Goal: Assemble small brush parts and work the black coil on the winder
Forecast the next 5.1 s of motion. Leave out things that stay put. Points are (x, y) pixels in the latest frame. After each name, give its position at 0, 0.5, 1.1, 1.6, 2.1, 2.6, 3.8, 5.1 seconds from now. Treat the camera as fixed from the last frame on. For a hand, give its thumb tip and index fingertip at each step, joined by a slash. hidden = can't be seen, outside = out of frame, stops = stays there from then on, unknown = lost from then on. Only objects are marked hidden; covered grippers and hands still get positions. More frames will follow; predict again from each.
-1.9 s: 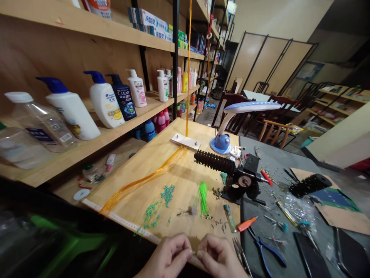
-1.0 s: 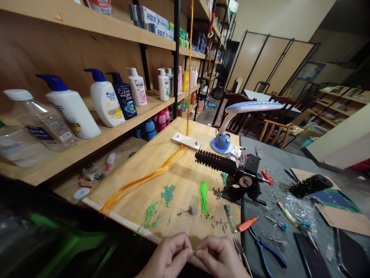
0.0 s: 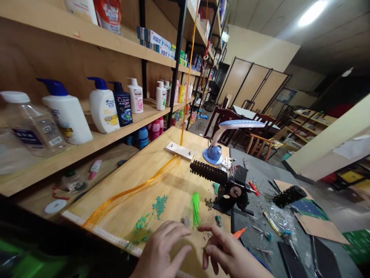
left hand: (189, 245)/(194, 235) (208, 249)/(206, 249) (204, 251)/(198, 250) (198, 261)/(204, 251) (210, 236)/(206, 240) (211, 238)/(205, 245) (209, 236)/(207, 244) (207, 237)/(208, 243)
right hand: (203, 248)/(196, 234) (207, 230)/(204, 230) (220, 216)/(215, 215) (214, 224)/(208, 221) (216, 237)/(216, 243) (217, 227)/(224, 235) (221, 225)/(230, 233) (226, 229)/(215, 218)

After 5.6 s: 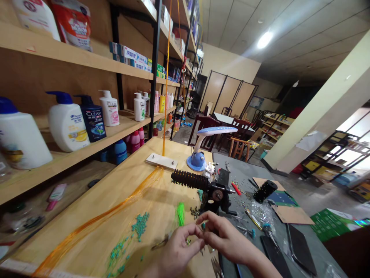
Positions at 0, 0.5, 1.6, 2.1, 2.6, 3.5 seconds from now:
left hand: (206, 240)/(204, 243) (213, 244)/(213, 243) (207, 246)/(205, 252) (214, 231)/(210, 237) (213, 238)/(209, 242) (218, 230)/(212, 238)
right hand: (201, 235)/(196, 228) (207, 234)/(203, 230) (213, 226)/(210, 221) (207, 226)/(207, 222) (214, 231)/(211, 223) (213, 228)/(211, 222)

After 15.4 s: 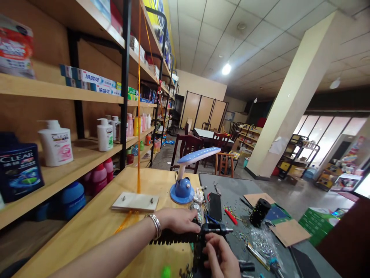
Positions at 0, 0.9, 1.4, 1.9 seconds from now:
right hand: (210, 244)/(204, 243) (203, 234)/(200, 240) (201, 232)/(200, 240) (200, 232)/(200, 239)

